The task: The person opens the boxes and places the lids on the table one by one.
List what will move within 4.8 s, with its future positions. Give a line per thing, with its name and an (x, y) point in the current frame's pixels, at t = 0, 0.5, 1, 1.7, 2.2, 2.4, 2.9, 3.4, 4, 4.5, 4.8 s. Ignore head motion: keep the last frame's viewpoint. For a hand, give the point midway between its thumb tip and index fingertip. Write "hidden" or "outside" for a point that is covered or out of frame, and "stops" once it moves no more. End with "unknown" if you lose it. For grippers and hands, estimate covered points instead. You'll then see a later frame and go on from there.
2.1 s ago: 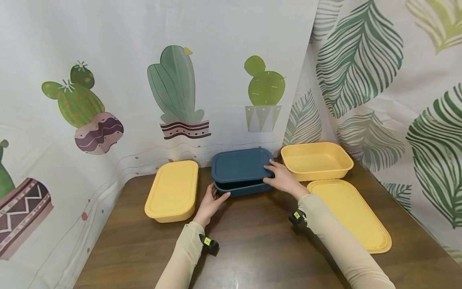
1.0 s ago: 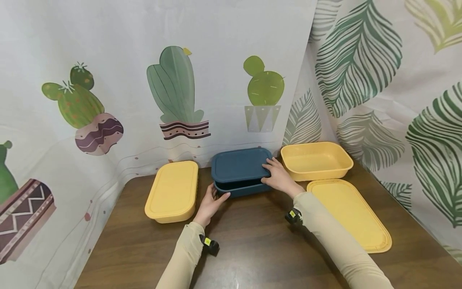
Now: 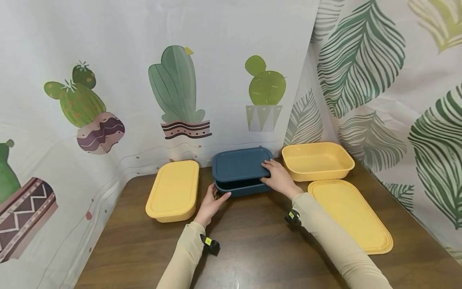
dark blue lid: (243, 164) (243, 164) (242, 163) (242, 163) (242, 161) (242, 161) (242, 160) (243, 157) (245, 154) stops
right hand: (264, 171) (263, 172) (262, 171) (265, 167) (264, 165) (264, 164) (266, 163) (268, 159) (271, 157) (274, 154) (275, 154)

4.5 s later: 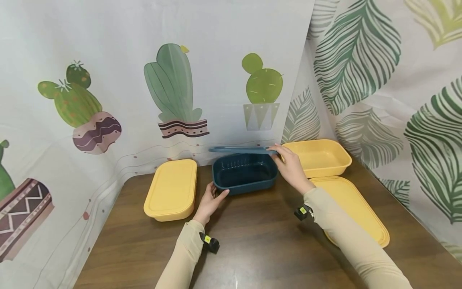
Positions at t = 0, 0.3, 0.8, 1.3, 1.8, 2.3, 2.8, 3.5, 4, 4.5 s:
dark blue lid: (243, 150) (243, 150) (246, 151) (246, 150) (246, 147) (247, 144) (251, 145) (253, 147) (257, 149) (260, 158)
right hand: (271, 152) (272, 152) (273, 152) (274, 152) (274, 149) (275, 148) (278, 147) (280, 147) (284, 144) (287, 146)

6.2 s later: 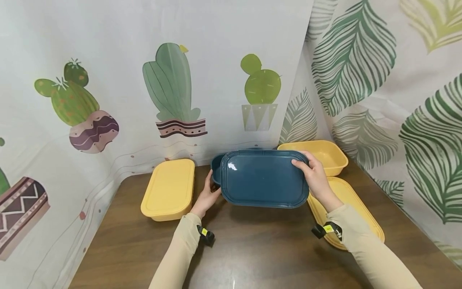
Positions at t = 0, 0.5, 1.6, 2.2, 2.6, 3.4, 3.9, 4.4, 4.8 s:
dark blue lid: (264, 178) (266, 186) (262, 203) (262, 206) (262, 208) (263, 212) stops
right hand: (294, 157) (292, 162) (285, 177) (284, 179) (284, 181) (283, 185) stops

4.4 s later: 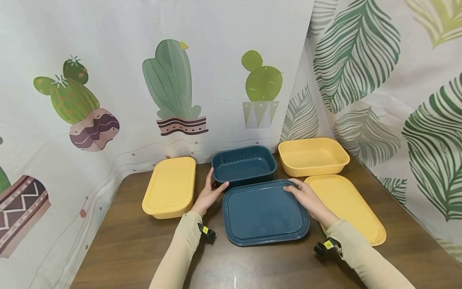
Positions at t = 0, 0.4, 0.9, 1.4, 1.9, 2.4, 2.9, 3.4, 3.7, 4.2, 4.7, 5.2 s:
dark blue lid: (266, 212) (266, 213) (266, 213) (266, 215) (267, 215) (268, 217) (268, 218) stops
right hand: (285, 185) (285, 185) (285, 187) (286, 190) (287, 193) (288, 196) (289, 197) (289, 197) stops

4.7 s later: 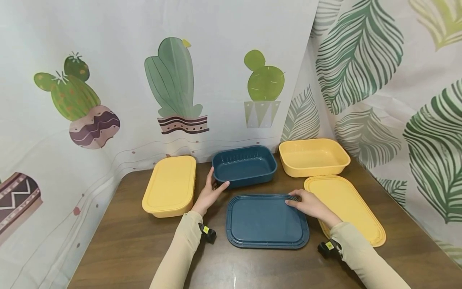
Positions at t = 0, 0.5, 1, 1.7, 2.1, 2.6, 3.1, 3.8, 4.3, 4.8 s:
right hand: (289, 200) (289, 201) (289, 201) (288, 201) (288, 201) (288, 201) (288, 201) (289, 199) (283, 194) (267, 195)

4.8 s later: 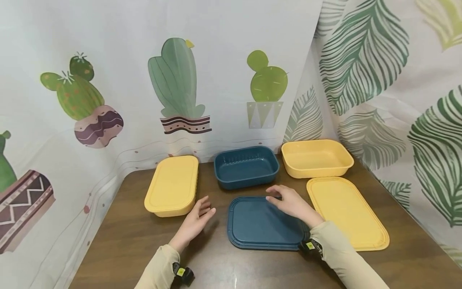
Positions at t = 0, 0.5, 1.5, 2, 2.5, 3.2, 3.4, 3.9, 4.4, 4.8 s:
left hand: (213, 203) (195, 201) (142, 186) (148, 192) (151, 193) (153, 198) (155, 199) (156, 202) stops
right hand: (269, 195) (243, 195) (200, 188) (192, 188) (192, 188) (194, 187) (195, 187) (197, 186) (198, 184) (201, 182)

